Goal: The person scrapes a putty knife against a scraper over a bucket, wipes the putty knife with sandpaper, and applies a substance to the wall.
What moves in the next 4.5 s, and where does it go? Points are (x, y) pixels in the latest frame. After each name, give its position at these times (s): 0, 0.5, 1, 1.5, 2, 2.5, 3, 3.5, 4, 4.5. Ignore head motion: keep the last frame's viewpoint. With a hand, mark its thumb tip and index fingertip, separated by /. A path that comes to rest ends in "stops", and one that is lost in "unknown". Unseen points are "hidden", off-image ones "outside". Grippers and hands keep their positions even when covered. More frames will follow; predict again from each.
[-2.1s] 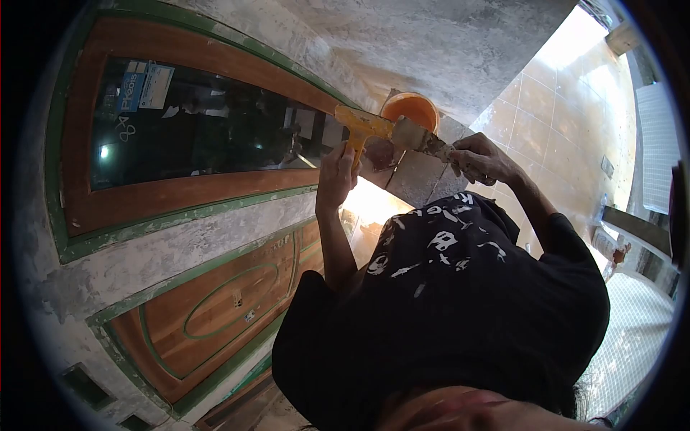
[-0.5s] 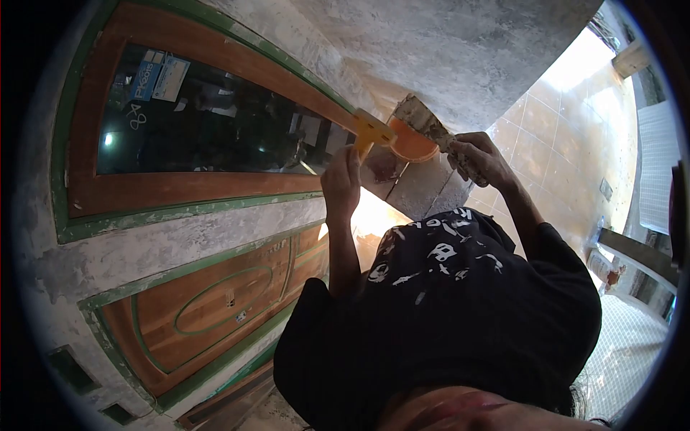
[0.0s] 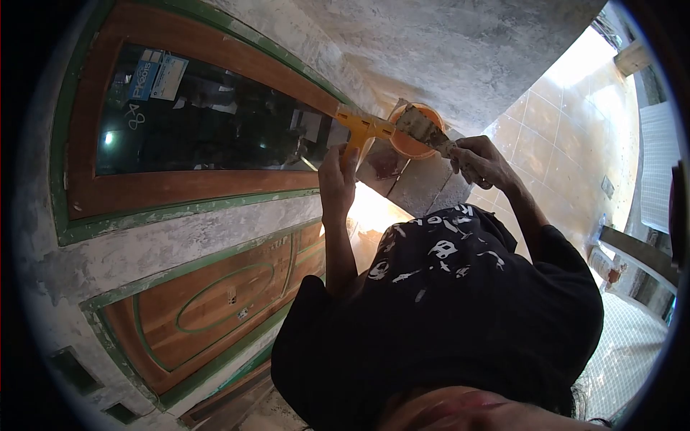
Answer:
yellow T-shaped scraper: (361, 129) (367, 131) (379, 137) (403, 151) (373, 133) (385, 148) (389, 153) (373, 148) (355, 148) (356, 157)
plaster-crusted metal putty knife: (426, 130) (426, 130) (422, 127) (409, 128) (427, 144) (417, 143) (409, 141) (437, 118) (418, 127) (428, 128)
left hand: (353, 150)/(350, 150) (357, 150)/(354, 149) (370, 157)/(365, 153) (395, 166)/(387, 158) (365, 153)/(362, 152) (386, 160)/(377, 155) (385, 166)/(376, 160) (364, 163)/(361, 159) (350, 163)/(353, 162) (341, 171)/(353, 171)
right hand: (455, 148)/(454, 164) (454, 146)/(454, 163) (451, 144)/(452, 164) (441, 145)/(440, 161) (459, 158)/(459, 174) (451, 156)/(455, 177) (447, 157)/(440, 164) (450, 128)/(458, 141) (419, 134)/(421, 133) (424, 120)/(429, 114)

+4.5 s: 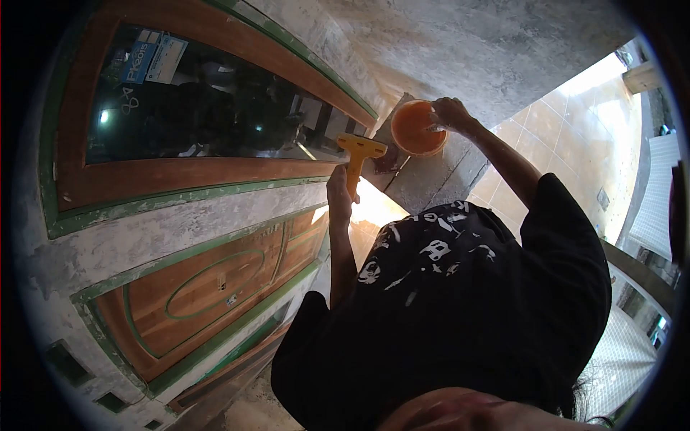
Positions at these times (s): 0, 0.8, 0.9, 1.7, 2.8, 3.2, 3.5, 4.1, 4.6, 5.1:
yellow T-shaped scraper: (358, 153) (391, 127) (397, 129) (435, 103) (410, 91) (399, 108) (421, 88) (417, 96) (417, 105) (414, 112)
dark red plastic spreader: (385, 159) hidden hidden (382, 157) (330, 132) (320, 101) (332, 105) (339, 87) (371, 65) (378, 72)
left hand: (342, 167)/(355, 167) (392, 151)/(392, 143) (398, 153)/(397, 143) (387, 175)/(382, 171) (339, 140)/(331, 140) (337, 109)/(328, 123) (344, 115)/(332, 127) (323, 108)/(315, 101) (356, 90)/(349, 85) (370, 91)/(360, 89)
right hand: (430, 118)/(435, 112) (416, 150)/(407, 141) (413, 153)/(405, 146) (434, 115)/(432, 119) (415, 112)/(413, 113) (404, 126)/(402, 129) (424, 111)/(410, 105) (431, 105)/(422, 117) (429, 117)/(427, 121) (429, 124)/(430, 128)

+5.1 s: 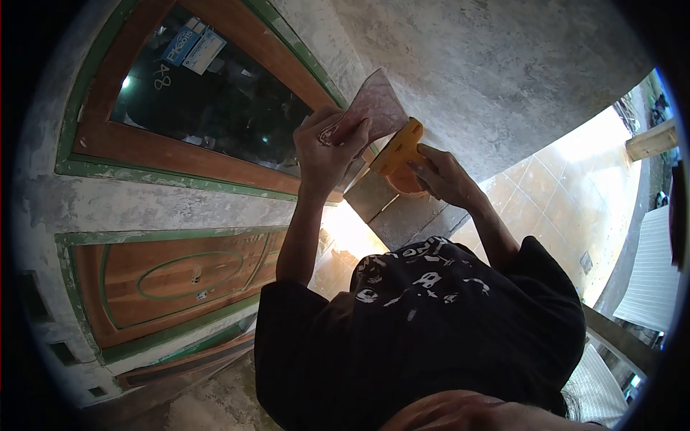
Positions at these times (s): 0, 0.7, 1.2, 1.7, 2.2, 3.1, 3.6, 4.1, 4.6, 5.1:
yellow T-shaped scraper: (402, 151) (410, 141) (429, 119) (416, 127) (410, 134) (416, 135) (414, 136) (414, 137) (416, 138) (419, 142)
dark red plastic spreader: (370, 111) (355, 136) (339, 152) (339, 149) (364, 167) (369, 156) (339, 139) (369, 158) (370, 154) (362, 152)
left hand: (366, 125)/(358, 122) (357, 153)/(345, 149) (338, 168)/(331, 163) (340, 159)/(327, 173) (349, 180)/(350, 168) (360, 171)/(366, 153) (333, 160)/(337, 141) (362, 173)/(364, 156) (362, 170)/(364, 152) (348, 170)/(355, 152)
right hand: (413, 163)/(414, 167) (416, 157)/(419, 162) (434, 131)/(428, 137) (425, 134)/(419, 149) (424, 140)/(410, 154) (419, 152)/(412, 160) (416, 154)/(410, 162) (414, 156)/(410, 165) (416, 156)/(412, 165) (422, 161)/(418, 167)

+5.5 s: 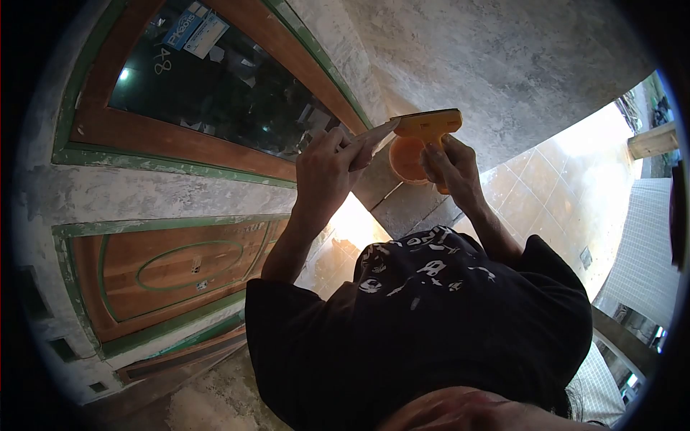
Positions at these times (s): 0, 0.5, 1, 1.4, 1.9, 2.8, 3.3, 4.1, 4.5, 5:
yellow T-shaped scraper: (429, 127) (423, 134) (434, 131) (432, 132) (428, 134) (416, 145) (404, 154) (399, 161) stops
dark red plastic spreader: (373, 138) (334, 105) (365, 143) (386, 152) (376, 142) (369, 134) (354, 134) (346, 111) (332, 111) (338, 112)
left hand: (362, 156)/(365, 139) (328, 120)/(322, 121) (364, 151)/(360, 140) (390, 158)/(379, 152) (379, 145)/(371, 139) (370, 137)/(362, 135) (348, 135)/(343, 129) (345, 116)/(336, 110) (332, 118)/(322, 110) (338, 119)/(327, 114)
right hand: (432, 146)/(427, 152) (428, 151)/(425, 160) (436, 144)/(429, 155) (431, 148)/(425, 154) (430, 147)/(422, 161) (422, 160)/(419, 156) (422, 171)/(417, 145) (418, 175)/(413, 151) stops

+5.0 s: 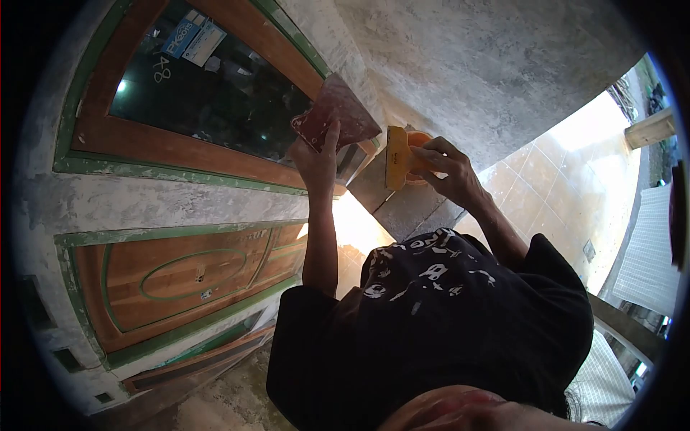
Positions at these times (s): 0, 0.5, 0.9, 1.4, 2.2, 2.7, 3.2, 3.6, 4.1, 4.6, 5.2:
yellow T-shaped scraper: (401, 158) (442, 134) (446, 139) (451, 140) (432, 143) (407, 154) (404, 159) (405, 160) (408, 151) (412, 131) (419, 121)
dark red plastic spreader: (337, 114) (368, 145) (380, 143) (373, 140) (351, 137) (356, 115) (354, 116) (356, 124) (364, 143) (356, 143) (383, 159)
left hand: (337, 121)/(326, 117) (369, 149)/(364, 152) (379, 150)/(373, 150) (371, 146)/(368, 148) (350, 139)/(341, 135) (354, 118)/(343, 114) (354, 119)/(344, 115) (354, 129)/(345, 119) (364, 146)/(355, 135) (355, 147)/(343, 134) (379, 163)/(376, 134)
right hand: (419, 173)/(413, 148) (452, 148)/(454, 131) (455, 154)/(457, 136) (459, 155)/(462, 137) (443, 157)/(444, 138) (426, 166)/(418, 146) (423, 169)/(414, 151) (421, 172)/(414, 152) (425, 162)/(419, 142) (428, 142)/(425, 123) (432, 137)/(430, 117)

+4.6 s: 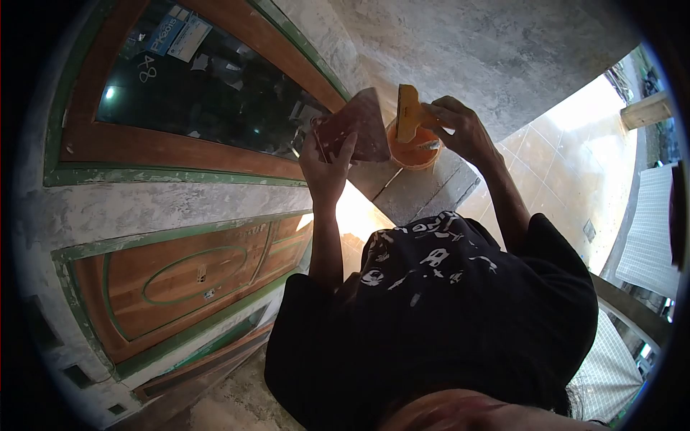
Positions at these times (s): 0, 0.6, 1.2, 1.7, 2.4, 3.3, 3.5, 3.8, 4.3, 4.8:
yellow T-shaped scraper: (412, 114) (418, 104) (420, 106) (418, 105) (406, 129) (421, 121) (418, 129) (419, 130) (428, 132) (442, 153)
dark red plastic spreader: (355, 128) (384, 144) (368, 142) (366, 145) (360, 132) (352, 117) (361, 117) (369, 123) (335, 99) (373, 162)
left hand: (354, 133)/(340, 120) (380, 148)/(375, 119) (364, 137)/(354, 119) (362, 139)/(355, 127) (355, 130)/(347, 119) (340, 118)/(326, 104) (352, 117)/(347, 104) (369, 125)/(368, 109) (332, 99)/(330, 98) (380, 176)/(375, 175)
right hand: (429, 124)/(424, 105) (433, 119)/(429, 99) (437, 120)/(434, 99) (434, 119)/(432, 100) (425, 141)/(421, 122) (437, 130)/(424, 144) (436, 136)/(426, 151) (435, 135)/(428, 150) (437, 141)/(433, 155) (445, 161)/(446, 173)

